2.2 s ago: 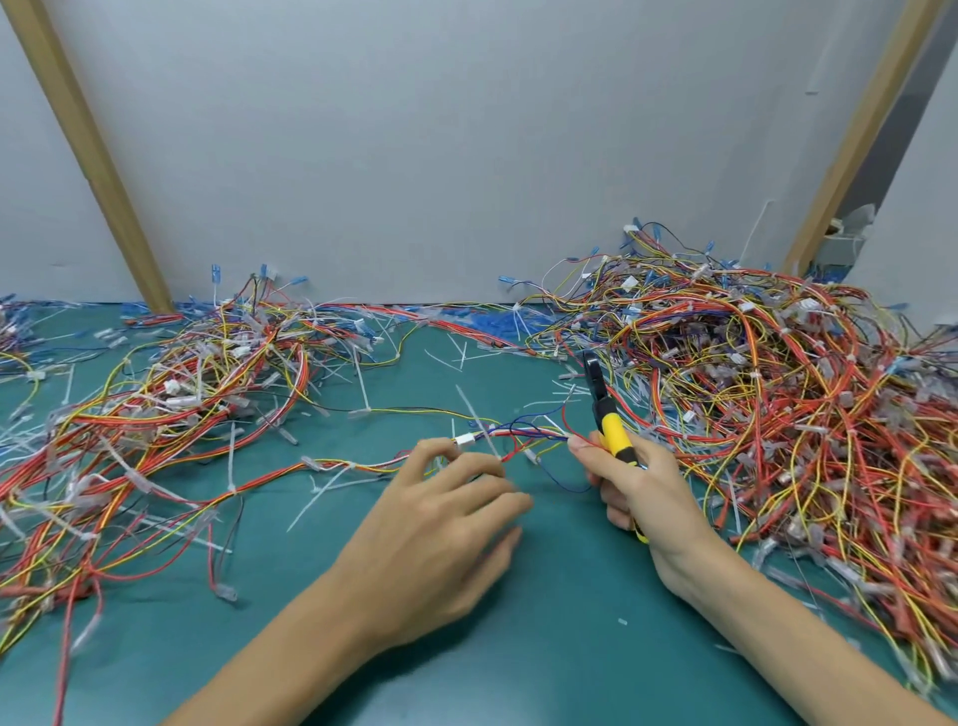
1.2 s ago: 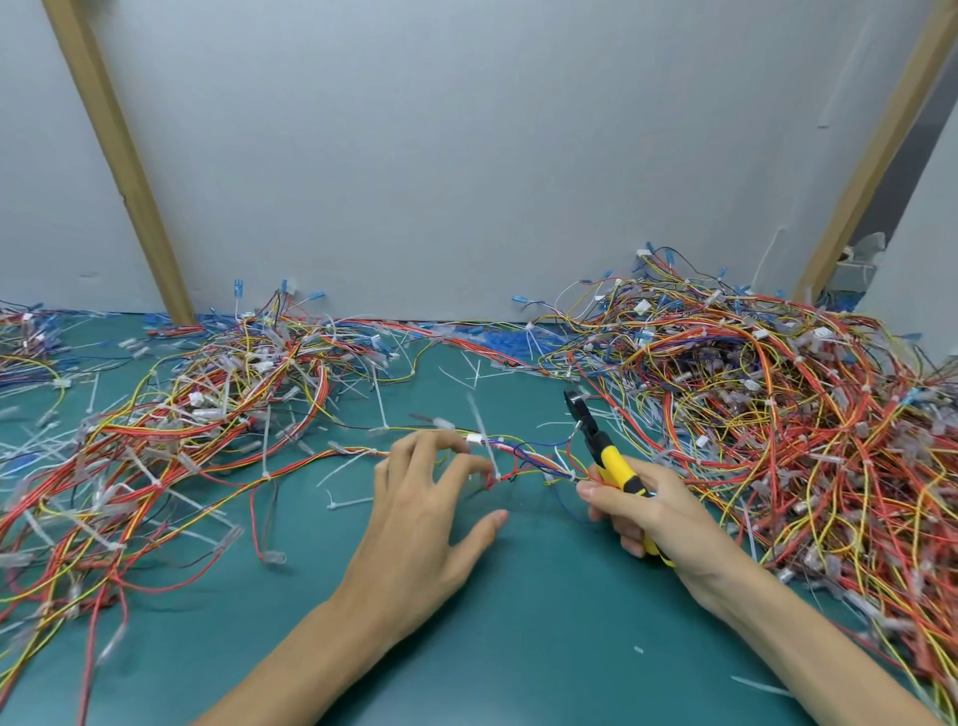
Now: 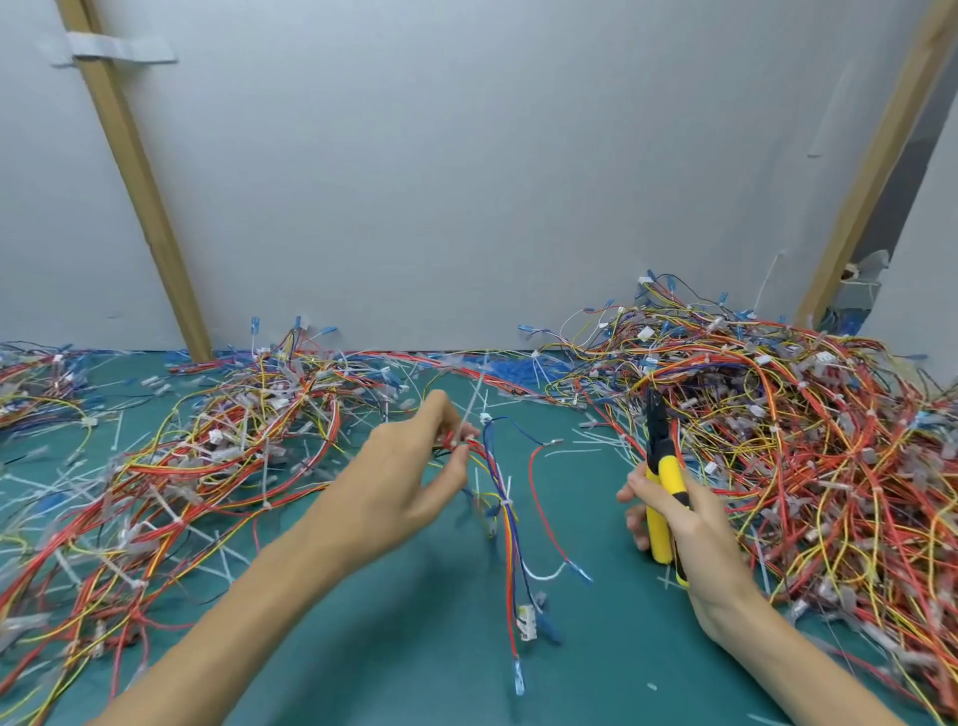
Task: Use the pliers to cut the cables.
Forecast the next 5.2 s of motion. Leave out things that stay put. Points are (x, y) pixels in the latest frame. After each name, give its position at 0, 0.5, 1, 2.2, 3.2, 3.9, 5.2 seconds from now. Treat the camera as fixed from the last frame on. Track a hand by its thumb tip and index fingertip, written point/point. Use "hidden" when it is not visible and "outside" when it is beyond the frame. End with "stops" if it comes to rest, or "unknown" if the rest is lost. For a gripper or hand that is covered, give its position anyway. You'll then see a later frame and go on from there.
yellow and black cutting pliers: (663, 461) (675, 468) (706, 477) (608, 560) (505, 478) (512, 491) (535, 485)
multicolored wire harness: (472, 446) (569, 193) (482, 470) (493, 520) (468, 532) (473, 515) (508, 527)
left hand: (467, 449)/(452, 446) (570, 138)/(600, 160) (474, 463)/(479, 460) (465, 498)/(455, 484) (447, 493)/(443, 476) (454, 471)/(464, 457) (481, 477)/(491, 486)
right hand: (626, 475)/(624, 480) (640, 476)/(628, 491) (632, 475)/(615, 487) (571, 606)/(586, 591) (484, 516)/(520, 488) (517, 530)/(514, 464) (542, 517)/(539, 475)

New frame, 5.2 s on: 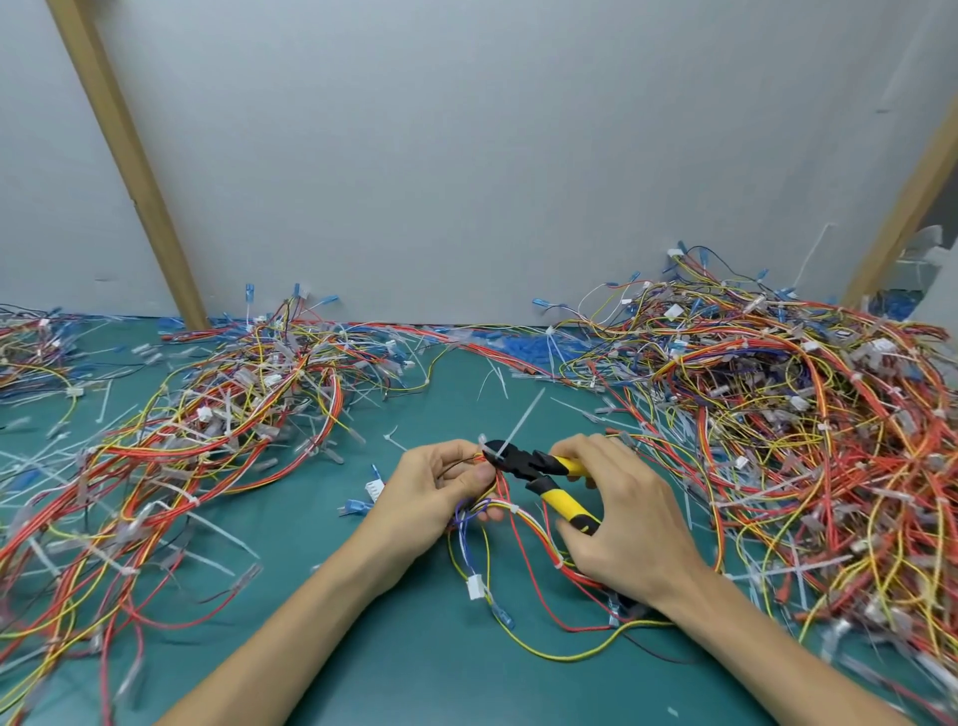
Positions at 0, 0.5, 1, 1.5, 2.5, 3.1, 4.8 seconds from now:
yellow and black cutting pliers: (548, 479) (548, 487) (551, 486) (552, 490) (555, 492) (577, 456) (651, 448)
left hand: (488, 468)/(499, 478) (493, 474)/(494, 492) (499, 477)/(493, 494) (501, 481)/(495, 498) (504, 481)/(496, 498) (492, 473)/(488, 482) (498, 483)/(493, 478)
right hand: (555, 515)/(553, 468) (561, 517)/(546, 482) (558, 503)/(575, 497) (552, 511)/(582, 504) (556, 512)/(585, 508) (583, 499)/(594, 443) (617, 454)/(607, 440)

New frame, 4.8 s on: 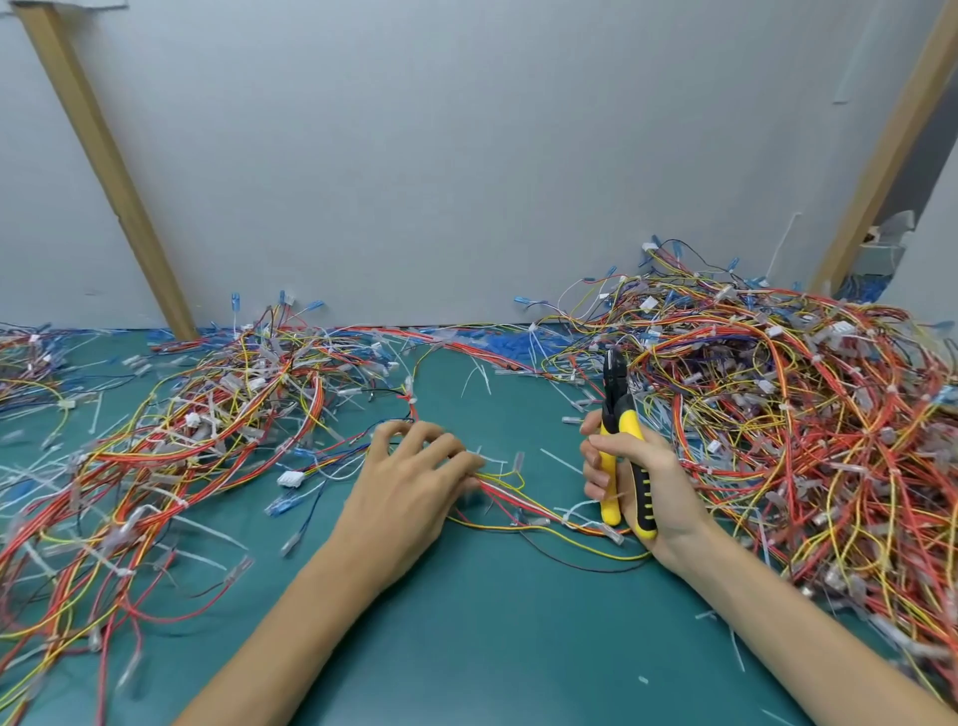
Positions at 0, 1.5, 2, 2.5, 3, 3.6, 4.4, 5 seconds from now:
yellow and black cutting pliers: (621, 434) hidden (528, 520) (629, 444) (571, 474) (578, 472) (574, 487) (565, 500)
multicolored wire harness: (494, 497) hidden (496, 461) (501, 463) (500, 467) (493, 474) (490, 476) (484, 478)

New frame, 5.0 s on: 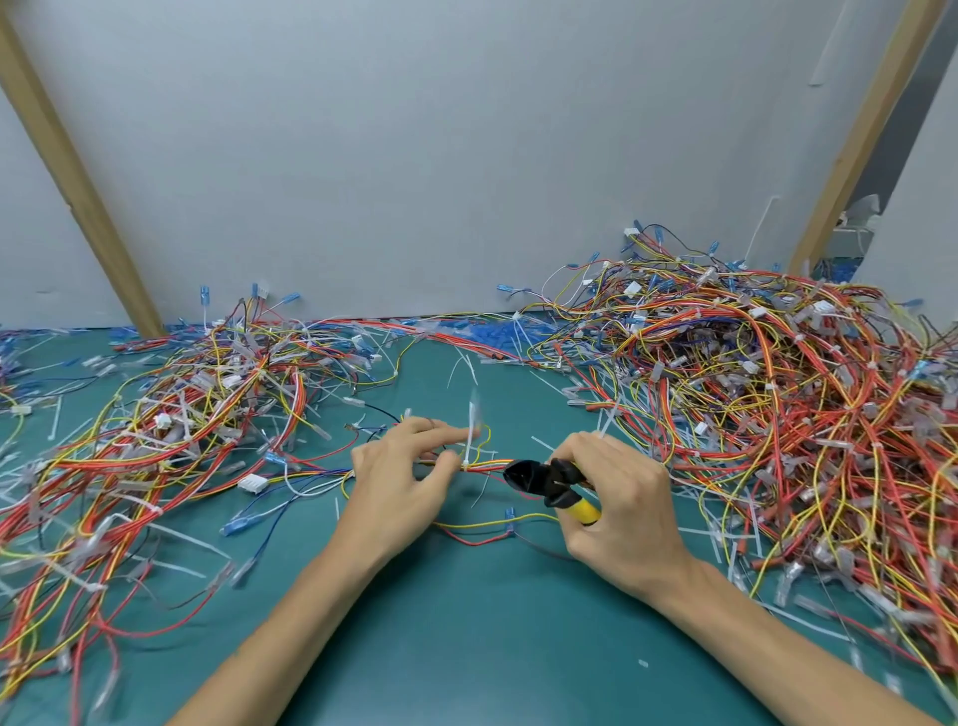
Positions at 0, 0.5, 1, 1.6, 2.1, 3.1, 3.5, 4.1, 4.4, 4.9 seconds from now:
yellow and black cutting pliers: (558, 488) (552, 489) (554, 486) (572, 469) (584, 455) (549, 464) (541, 478) (533, 491) stops
multicolored wire harness: (474, 469) (459, 456) (487, 455) (490, 462) (468, 460) (469, 472) (466, 473) (463, 485) stops
left hand: (448, 450)/(485, 428) (404, 392)/(428, 382) (483, 416)/(476, 423) (483, 471)/(484, 447) (462, 472)/(447, 470) (464, 455)/(435, 462) (470, 455)/(437, 462) (465, 466)/(448, 479) stops
right hand: (571, 493)/(564, 473) (575, 496)/(565, 471) (575, 499)/(565, 470) (552, 476)/(572, 471) (546, 458)/(583, 463) (570, 481)/(566, 442) (570, 497)/(557, 456) (559, 506)/(552, 479) (551, 515)/(556, 489) (553, 510)/(566, 500)

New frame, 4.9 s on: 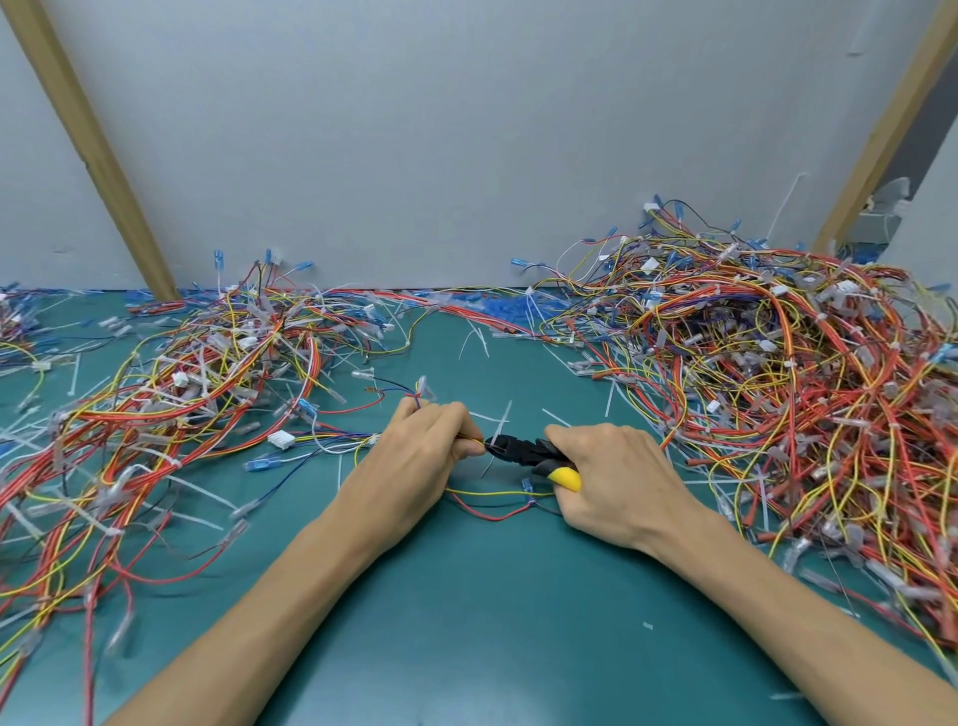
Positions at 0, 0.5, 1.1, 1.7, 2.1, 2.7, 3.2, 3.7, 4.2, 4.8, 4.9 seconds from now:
yellow and black cutting pliers: (542, 458) (542, 455) (555, 452) (543, 483) (540, 467) (564, 444) (575, 440) (547, 471) (602, 417) (642, 397) (631, 393)
multicolored wire harness: (473, 452) (475, 449) (482, 441) (474, 400) (460, 387) (442, 371) (450, 352) (474, 405) (449, 371) (418, 359) (418, 357)
left hand: (478, 433)/(463, 443) (479, 432)/(467, 438) (471, 430)/(470, 429) (428, 393)/(444, 392) (411, 374)/(404, 376) (376, 354)/(379, 370) (389, 367)/(389, 338) (463, 393)/(455, 391) (416, 374)/(431, 397) (395, 372)/(420, 399) (394, 371)/(419, 398)
right hand: (562, 480)/(576, 470) (567, 473)/(576, 466) (570, 475)/(577, 454) (539, 496)/(524, 453) (544, 497)/(521, 440) (569, 475)/(542, 436) (574, 469)/(551, 427) (560, 505)/(530, 442) (590, 441)/(581, 388) (604, 384)/(596, 363) (593, 379)/(587, 377)

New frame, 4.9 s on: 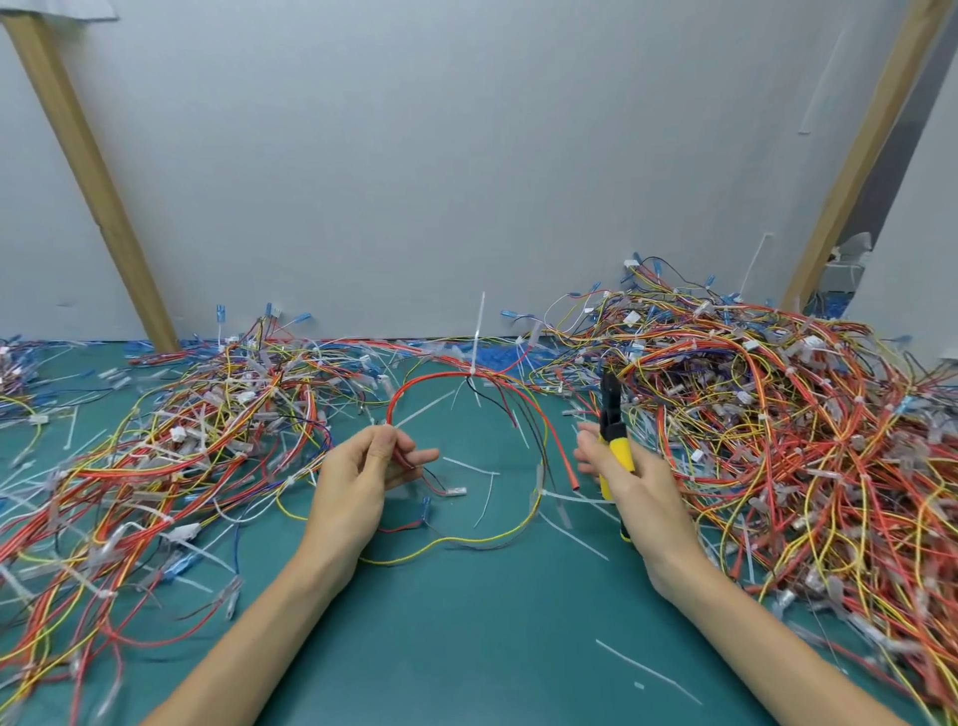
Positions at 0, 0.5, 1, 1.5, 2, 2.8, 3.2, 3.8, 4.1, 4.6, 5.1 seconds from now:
yellow and black cutting pliers: (615, 446) (702, 446) (642, 457) (578, 518) (560, 528) (551, 542) (553, 542) (553, 542) (553, 543) (555, 540) (641, 457)
multicolored wire harness: (412, 412) (420, 414) (484, 479) (473, 509) (473, 521) (475, 526) (477, 528) (475, 528) (477, 528) (478, 525) (475, 484)
left hand: (388, 425)/(412, 452) (406, 427)/(426, 450) (494, 486)/(489, 488) (494, 506)/(469, 518) (495, 517)/(496, 465) (500, 513)/(504, 456) (502, 514)/(508, 461) (499, 520)/(510, 464) (498, 520)/(509, 465) (497, 519)/(511, 464) (447, 484)/(441, 493)
right hand: (579, 433)/(574, 429) (648, 460)/(654, 479) (629, 529)/(635, 507) (606, 567)/(596, 495) (585, 576)/(581, 503) (582, 581)/(592, 552) (600, 585)/(616, 570) (608, 583)/(617, 569) (607, 587)/(615, 570) (609, 588)/(620, 571) (617, 472)/(593, 467)

